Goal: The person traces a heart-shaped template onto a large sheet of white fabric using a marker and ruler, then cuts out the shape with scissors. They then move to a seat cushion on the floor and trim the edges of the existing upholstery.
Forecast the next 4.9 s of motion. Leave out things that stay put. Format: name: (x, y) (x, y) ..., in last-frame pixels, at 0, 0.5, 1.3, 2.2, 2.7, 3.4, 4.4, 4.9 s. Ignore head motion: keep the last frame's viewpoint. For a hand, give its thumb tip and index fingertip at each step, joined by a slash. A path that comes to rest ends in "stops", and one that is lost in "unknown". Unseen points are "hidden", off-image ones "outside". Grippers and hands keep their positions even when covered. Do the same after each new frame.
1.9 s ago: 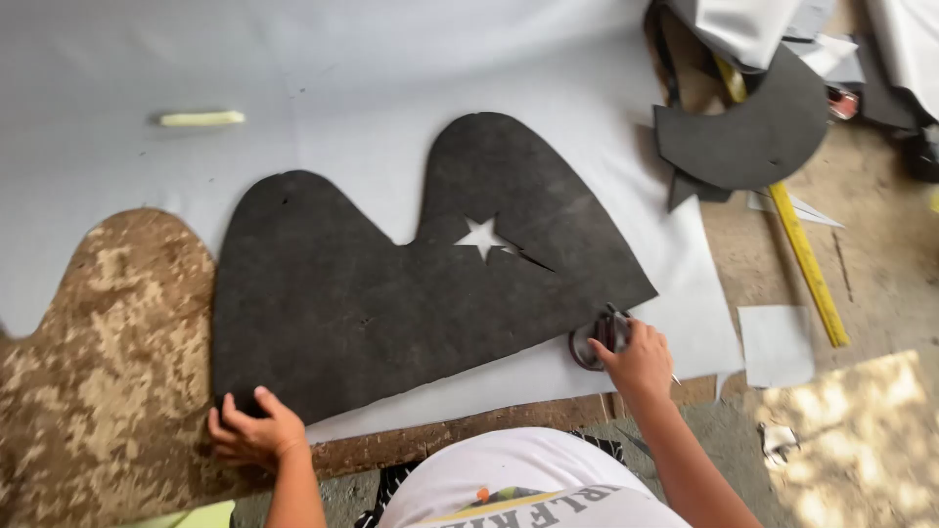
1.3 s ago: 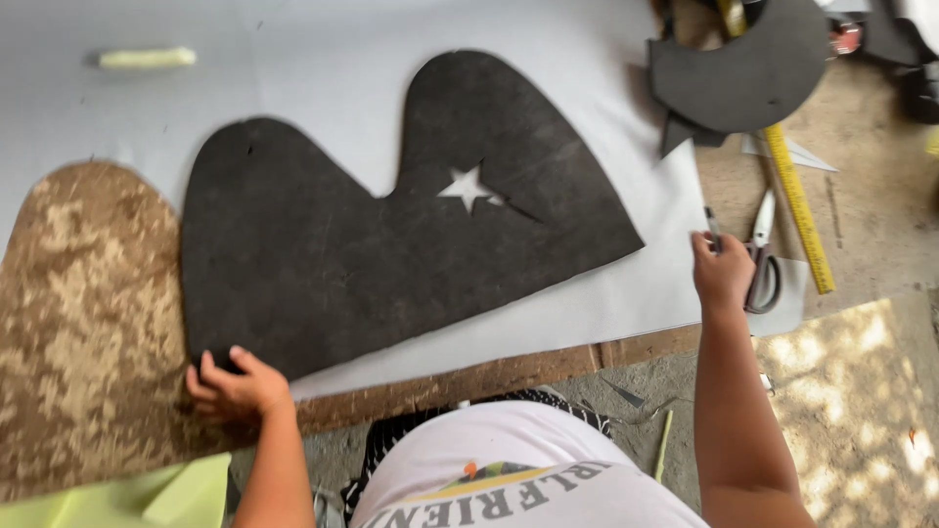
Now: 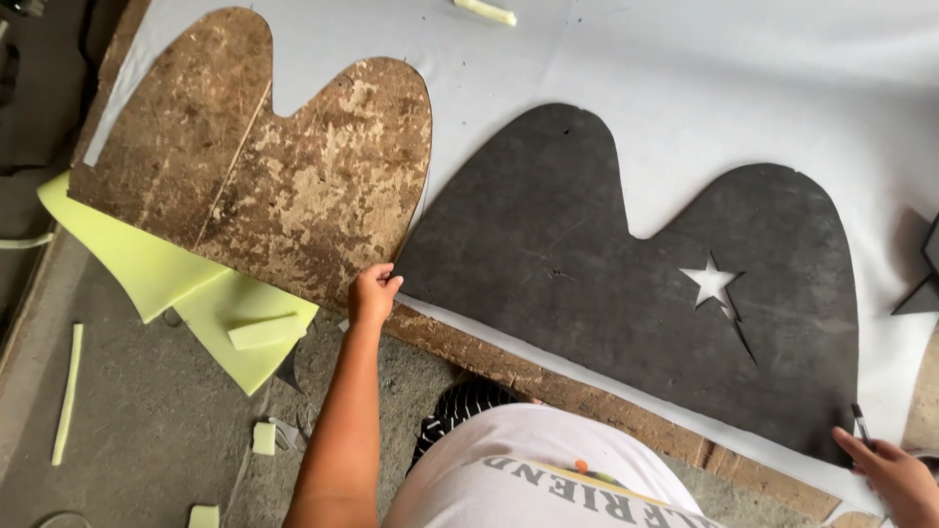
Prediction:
black two-humped template with star cutout: (628, 301) (625, 313) (599, 291) (624, 312) (611, 302) (608, 294) (598, 300) (601, 292)
marker pen: (860, 425) (849, 436) (831, 428) (852, 434) (841, 434) (848, 434) (810, 421) (596, 342)
left hand: (399, 278)/(392, 266) (392, 290)/(387, 282) (393, 295)/(389, 268) (380, 291)/(382, 282) (388, 290)/(381, 278) (387, 285)/(380, 275) (386, 292)/(380, 275) (392, 286)/(391, 268)
right hand: (834, 428)/(846, 456) (823, 451)/(835, 461) (811, 443)/(825, 459) (822, 446)/(836, 455) (818, 449)/(834, 473) (816, 446)/(830, 460) (767, 413)/(797, 418) (564, 362)/(607, 331)

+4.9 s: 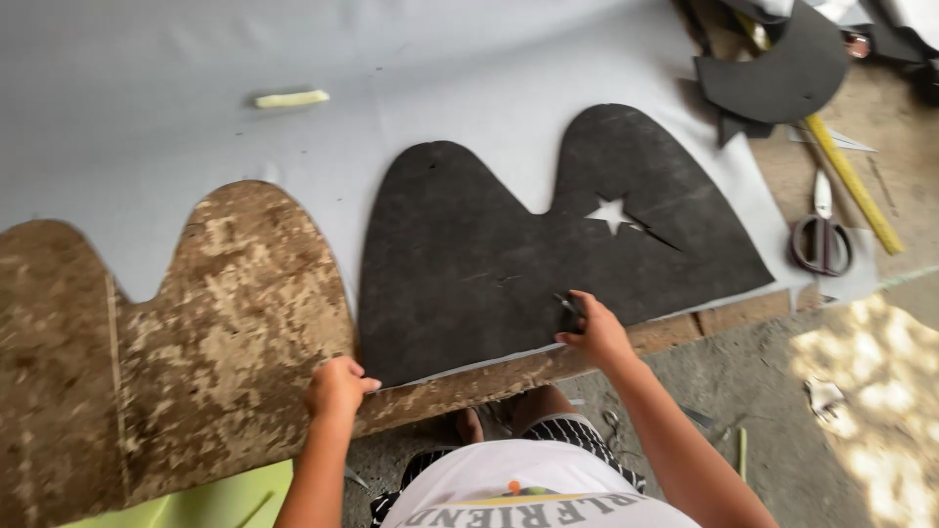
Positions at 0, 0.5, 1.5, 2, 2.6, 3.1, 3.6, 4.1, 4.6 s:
marker pen: (569, 307) (576, 302) (427, 387) (646, 351) (487, 393) (462, 405) (562, 353) (709, 333) (720, 321)
left hand: (374, 387)/(361, 372) (379, 387)/(365, 374) (459, 346)/(491, 348) (462, 360)/(489, 346) (508, 329)/(566, 321) (514, 323)/(568, 323) (515, 327)/(569, 324) (544, 341)/(567, 321) (630, 318)/(679, 300)
right hand: (558, 340)/(571, 293) (562, 336)/(574, 299) (428, 401)/(419, 396) (645, 351)/(639, 345) (480, 402)/(473, 394) (448, 409)/(450, 404) (556, 378)/(553, 370) (701, 337)/(696, 331) (711, 322)/(703, 316)

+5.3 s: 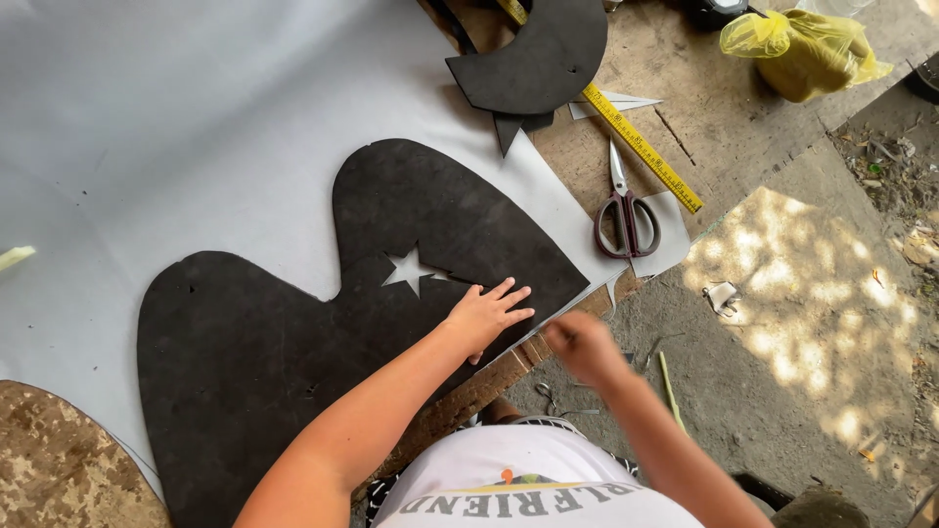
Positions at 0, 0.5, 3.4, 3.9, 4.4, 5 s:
black two-humped template with star cutout: (352, 345) (359, 344) (362, 349) (366, 354) (378, 347) (360, 365)
marker pen: (555, 333) (596, 247) (656, 224) (599, 117) (461, 307) (491, 65)
long yellow ruler: (602, 106) (602, 106) (414, 387) (403, 388) (425, 376) (389, 123)
black crescent-shaped template: (543, 66) (543, 66) (543, 66) (561, 144) (517, 144) (517, 144)
left hand: (466, 361)/(530, 312) (468, 360)/(533, 314) (317, 492)/(286, 472) (310, 496)/(274, 479) (304, 481)/(279, 474) (281, 433)/(233, 423)
right hand: (550, 332)/(548, 332) (580, 277)/(576, 257) (621, 235)/(629, 211) (597, 181)/(587, 151) (483, 357)/(464, 336) (455, 65)/(464, 38)

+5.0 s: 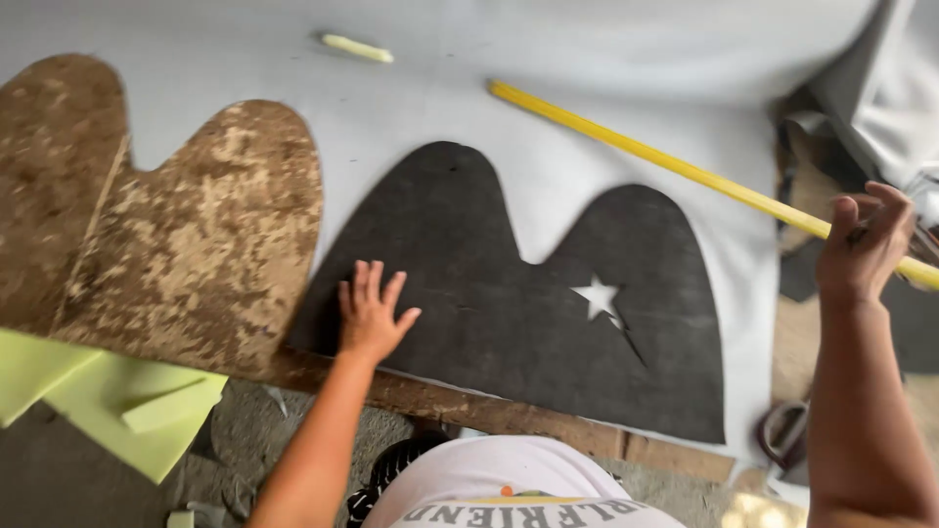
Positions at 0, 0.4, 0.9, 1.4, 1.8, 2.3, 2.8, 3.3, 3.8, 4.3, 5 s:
black two-humped template with star cutout: (521, 320) (524, 318) (506, 307) (516, 311) (520, 314) (501, 304) (503, 291) (517, 294) (506, 294) (514, 292) (515, 295)
marker pen: (863, 223) (555, 189) (304, 287) (326, 260) (338, 241) (413, 154) (406, 118) (368, 175) (448, 132) (486, 125) (489, 131)
long yellow ruler: (734, 191) (574, 110) stops
left hand: (415, 308)/(399, 271) (427, 307)/(411, 269) (416, 307)/(400, 296) (422, 311)/(412, 289) (428, 319)/(414, 306) (418, 313)/(404, 276) (448, 265)/(431, 247) (470, 244)/(473, 195) (457, 241)/(464, 185) stops
right hand: (835, 199)/(859, 187) (562, 179)/(546, 176) (298, 287)/(309, 297) (328, 263)/(338, 269) (344, 251)/(354, 257) (407, 165)/(412, 170) (394, 134)/(396, 128) (362, 185)/(367, 186) (437, 136)/(438, 137) (475, 127)/(480, 131) (478, 125)/(481, 129)

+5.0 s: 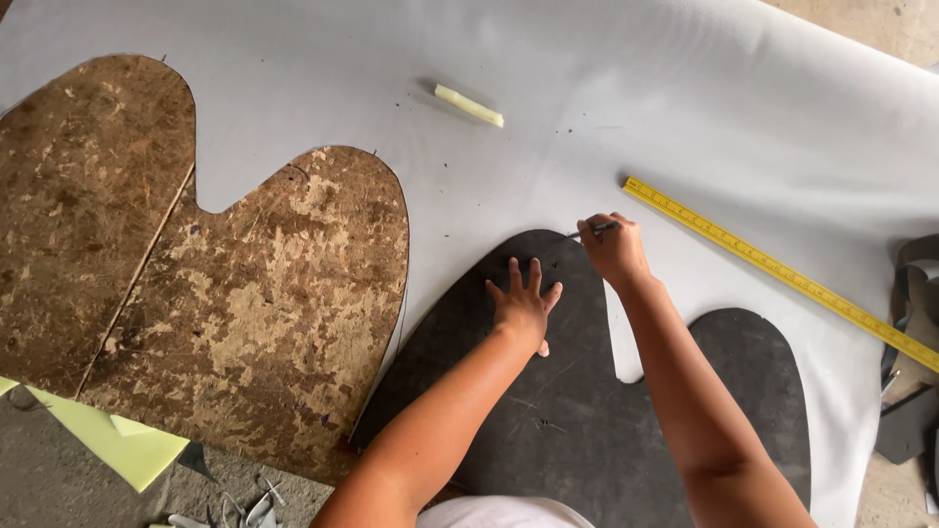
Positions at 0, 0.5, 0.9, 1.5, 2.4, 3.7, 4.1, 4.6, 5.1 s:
marker pen: (594, 230) (599, 232) (629, 315) (642, 340) (722, 311) (798, 306) (800, 314) (785, 309) (788, 308)
left hand: (542, 351)/(555, 287) (543, 352)/(554, 286) (542, 352)/(555, 284) (635, 485)/(648, 431) (625, 485)/(646, 418) stops
right hand: (583, 222)/(585, 226) (584, 226)/(584, 232) (620, 311)/(622, 316) (628, 334)/(630, 341) (708, 313)/(704, 315) (779, 302)/(777, 304) (782, 309)/(782, 310) (773, 306)/(771, 307) (773, 307)/(771, 310)

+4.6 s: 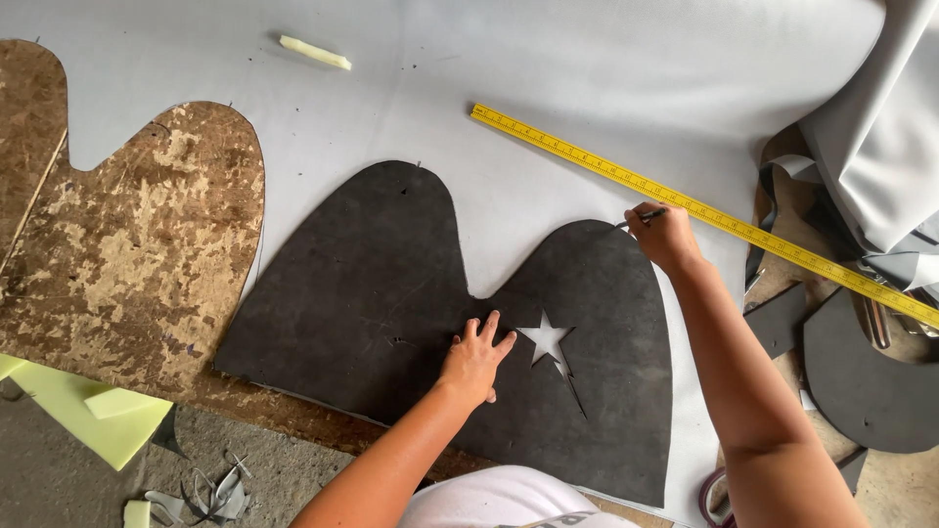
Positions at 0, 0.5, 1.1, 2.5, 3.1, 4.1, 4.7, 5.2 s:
black two-humped template with star cutout: (467, 352) (466, 353) (470, 353) (474, 363) (428, 375) (932, 232) (797, 255) (797, 255)
marker pen: (641, 219) (643, 217) (647, 218) (686, 345) (679, 486) hidden (654, 228) (668, 228)
left hand: (489, 402)/(510, 339) (489, 403)/(510, 340) (489, 402)/(509, 337) (486, 399)/(504, 334) (425, 334)/(419, 292) (322, 278)/(290, 253) (329, 282)/(304, 260) (329, 281)/(304, 257)
right hand: (629, 216)/(630, 219) (628, 218)/(630, 221) (629, 219)/(632, 222) (668, 336)/(677, 349) (646, 451)/(662, 471) (938, 367)/(935, 358) (669, 204)/(636, 209) (638, 197)/(631, 213)

